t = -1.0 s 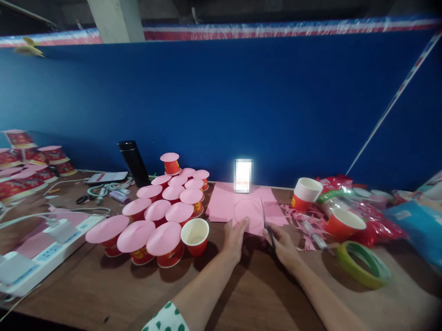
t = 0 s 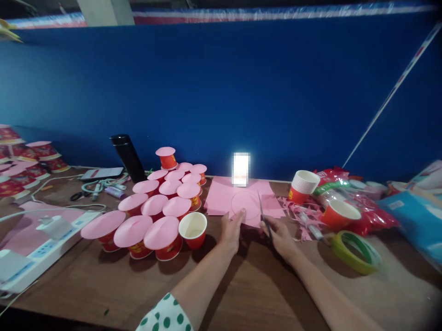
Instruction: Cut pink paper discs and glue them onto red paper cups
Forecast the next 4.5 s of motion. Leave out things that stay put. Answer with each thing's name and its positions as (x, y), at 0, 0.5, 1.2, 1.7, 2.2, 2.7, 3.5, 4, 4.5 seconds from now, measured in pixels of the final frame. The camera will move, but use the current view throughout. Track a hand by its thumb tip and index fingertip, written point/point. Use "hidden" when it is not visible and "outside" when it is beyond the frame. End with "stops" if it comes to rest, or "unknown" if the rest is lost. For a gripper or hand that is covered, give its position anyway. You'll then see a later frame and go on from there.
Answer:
left hand: (245, 208)/(241, 209) (246, 209)/(242, 210) (247, 208)/(242, 211) (247, 208)/(244, 211) (246, 209)/(242, 210) (245, 209)/(241, 210) (245, 209)/(238, 211) (246, 210)/(242, 212) (253, 213)/(249, 211)

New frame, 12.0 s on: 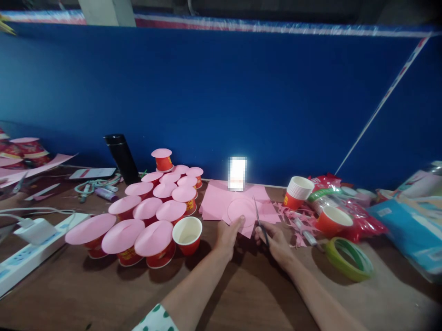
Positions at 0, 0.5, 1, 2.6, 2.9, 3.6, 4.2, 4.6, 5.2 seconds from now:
left hand: (246, 215)/(242, 218) (244, 214)/(242, 220) (246, 215)/(242, 217) (239, 217)/(232, 214) (241, 216)/(235, 213) (243, 215)/(238, 212) stops

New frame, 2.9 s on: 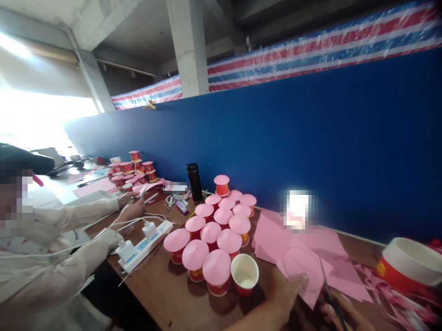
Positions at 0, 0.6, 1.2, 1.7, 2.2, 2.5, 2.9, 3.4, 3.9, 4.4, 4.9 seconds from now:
left hand: (308, 275)/(297, 264) (311, 275)/(301, 264) (314, 276)/(305, 263) (315, 276)/(305, 266) (314, 277)/(304, 264) (314, 277)/(304, 264) (313, 276)/(304, 262) (313, 276)/(303, 261) (313, 275)/(304, 263) (310, 273)/(304, 266) (312, 276)/(305, 270)

